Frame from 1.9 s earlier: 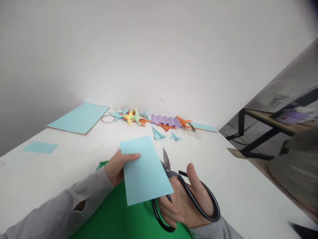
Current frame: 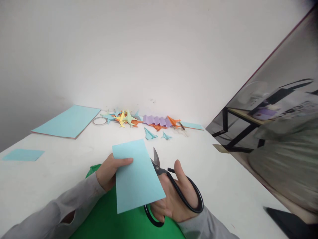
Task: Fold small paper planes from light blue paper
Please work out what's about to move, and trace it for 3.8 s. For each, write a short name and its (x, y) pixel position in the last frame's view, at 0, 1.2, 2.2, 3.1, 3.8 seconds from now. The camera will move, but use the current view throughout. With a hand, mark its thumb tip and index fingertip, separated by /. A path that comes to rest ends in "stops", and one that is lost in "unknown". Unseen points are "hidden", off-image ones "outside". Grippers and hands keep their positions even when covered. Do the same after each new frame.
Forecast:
black-handled scissors: (168, 184) (172, 185) (173, 183) (173, 179) (176, 160)
light blue paper sheet: (137, 175) (139, 181) (138, 182) (144, 199) (137, 181)
left hand: (136, 160)/(137, 151) (133, 155)/(135, 148) (133, 156)/(135, 148) (139, 166)/(142, 160) (134, 160)/(136, 158)
right hand: (174, 160)/(155, 188) (176, 160)/(145, 172) (178, 157)/(146, 163) (177, 156)/(145, 158) (168, 160)/(174, 150)

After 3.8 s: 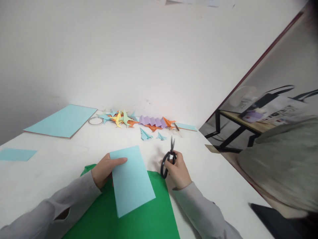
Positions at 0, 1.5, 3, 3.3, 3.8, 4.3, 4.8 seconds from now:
black-handled scissors: (169, 159) (181, 157) (180, 158) (178, 158) (177, 160) stops
light blue paper sheet: (131, 181) (133, 172) (133, 172) (133, 172) (136, 171) (143, 162) (143, 163)
light blue paper sheet: hidden (128, 179) (127, 179) (127, 179) (129, 175) (127, 166) (123, 164)
left hand: (128, 160)/(130, 158) (130, 163)/(131, 162) (131, 162)/(131, 162) (130, 163)/(131, 162) (131, 160)/(132, 161) (127, 155)/(128, 159) (120, 157)/(120, 144)
right hand: (161, 160)/(167, 150) (176, 158)/(179, 152) (169, 156)/(174, 157) (169, 153)/(173, 151) (143, 173)/(150, 175) (147, 167)/(146, 171) (147, 165)/(150, 174)

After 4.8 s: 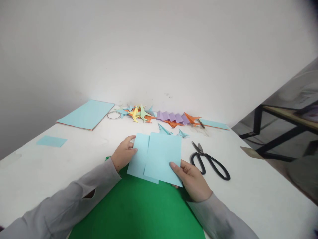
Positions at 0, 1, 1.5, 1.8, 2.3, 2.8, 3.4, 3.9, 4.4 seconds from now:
light blue paper sheet: (163, 159) (165, 163) (166, 163) (164, 167) (161, 151) (165, 159) (168, 159) (164, 157) (165, 159)
light blue paper sheet: (142, 158) (137, 153) (130, 148) stops
left hand: (139, 150)/(138, 137) (145, 179)/(149, 163) (148, 167)/(145, 130) (153, 174)/(158, 161) (152, 157)/(151, 166) (156, 166)/(149, 174) (157, 166)/(152, 170) (155, 164)/(154, 169) (156, 167)/(153, 170)
right hand: (169, 162)/(171, 172) (171, 161)/(166, 158) (171, 161)/(166, 156) (169, 163)/(162, 157) (170, 166)/(168, 153) (165, 169)/(169, 175) (163, 171)/(165, 174) (166, 168)/(167, 177) (165, 171)/(165, 173)

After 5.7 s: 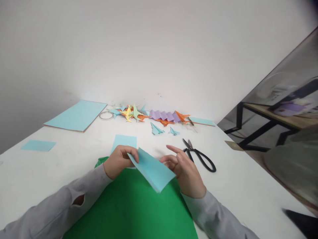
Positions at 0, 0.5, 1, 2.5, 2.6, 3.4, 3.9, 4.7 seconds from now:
light blue paper sheet: (154, 171) (153, 164) (157, 160) (151, 157) (150, 157) (154, 156) (153, 158) (150, 160)
light blue paper sheet: (124, 147) (124, 147) (122, 148) (97, 135) stops
left hand: (142, 165)/(137, 162) (137, 156)/(137, 140) (135, 166)/(133, 151) (139, 158)/(143, 151) (138, 158)/(141, 151) (143, 156)/(142, 160) (143, 157)/(139, 158) (144, 155)/(141, 153)
right hand: (176, 153)/(165, 148) (166, 157)/(167, 148) (171, 155)/(170, 153) (172, 159)/(170, 151) (167, 164)/(167, 155) (164, 160)/(164, 164) (163, 160)/(167, 157) (163, 158)/(165, 167)

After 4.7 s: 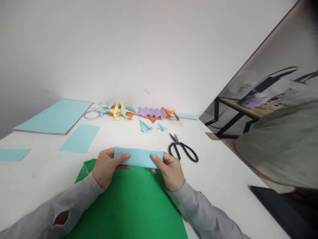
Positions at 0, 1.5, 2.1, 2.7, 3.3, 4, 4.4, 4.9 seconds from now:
light blue paper sheet: (139, 158) (138, 159) (138, 158) (138, 159) (138, 159) (139, 159) (140, 164) (137, 169)
left hand: (132, 154)/(130, 153) (131, 153)/(128, 153) (131, 153)/(127, 154) (131, 154)/(128, 157) (131, 154)/(127, 157) (130, 154)/(118, 160) (128, 159)/(130, 157) (144, 193)/(136, 169)
right hand: (151, 155)/(153, 163) (151, 154)/(153, 165) (152, 154)/(153, 166) (148, 157)/(151, 166) (149, 155)/(154, 167) (150, 155)/(158, 168) (147, 158)/(158, 172) (144, 163)/(153, 177)

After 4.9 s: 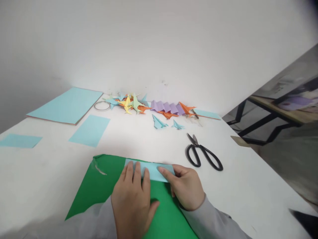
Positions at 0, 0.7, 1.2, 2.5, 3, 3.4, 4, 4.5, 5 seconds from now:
left hand: (156, 198)/(148, 170) (160, 205)/(150, 170) (155, 203)/(147, 172) (154, 212)/(152, 177) (139, 204)/(125, 174) (146, 196)/(128, 172) (157, 201)/(149, 177) (140, 190)/(128, 173) (139, 181)/(129, 180)
right hand: (159, 165)/(168, 182) (158, 168)/(169, 184) (163, 191)/(164, 178) (156, 190)/(153, 179) (172, 189)/(168, 193) (161, 187)/(158, 179) (154, 187)/(148, 179) (173, 190)/(168, 190) (171, 182)/(170, 188)

